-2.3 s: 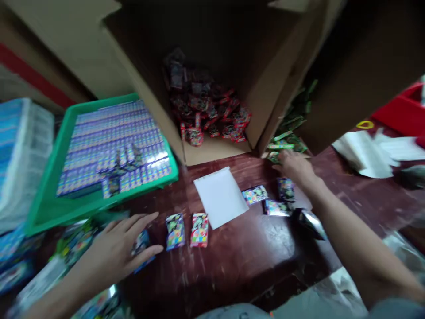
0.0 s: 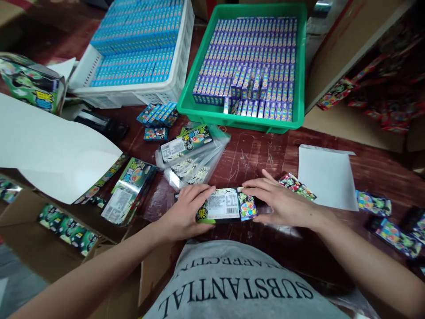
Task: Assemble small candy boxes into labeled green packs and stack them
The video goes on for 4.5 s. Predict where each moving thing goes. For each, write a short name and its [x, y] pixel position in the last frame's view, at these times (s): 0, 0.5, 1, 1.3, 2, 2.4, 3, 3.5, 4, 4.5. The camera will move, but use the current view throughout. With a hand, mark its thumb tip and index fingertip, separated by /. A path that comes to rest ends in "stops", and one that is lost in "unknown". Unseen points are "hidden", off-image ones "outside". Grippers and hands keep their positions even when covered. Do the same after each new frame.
red candy box: [289, 183] [281, 186] [260, 215] [253, 207] hidden hidden hidden hidden hidden hidden
green candy box: [304, 192] [295, 199] [282, 222] [270, 211] hidden hidden hidden hidden hidden hidden
green pack with white label: [216, 206] [230, 200] [228, 209] [229, 206] [263, 194] [266, 210] [268, 206] [267, 209] [274, 210] [290, 210]
left hand: [212, 221]/[218, 187] [223, 212]/[232, 184] [221, 226]/[231, 192] [223, 221]/[233, 190] [271, 210]/[255, 166] [270, 190]/[268, 176] [269, 171]/[270, 174] [275, 176]/[273, 177] [288, 184]/[283, 182] [309, 189]/[308, 188]
right hand: [254, 218]/[239, 196] [278, 203]/[296, 175] [265, 234]/[256, 202] [267, 237]/[266, 189] [287, 195]/[294, 166] [286, 192]/[289, 177] [294, 188]/[297, 183] [294, 188]/[292, 185] [314, 188]/[303, 193] [329, 145]/[321, 141]

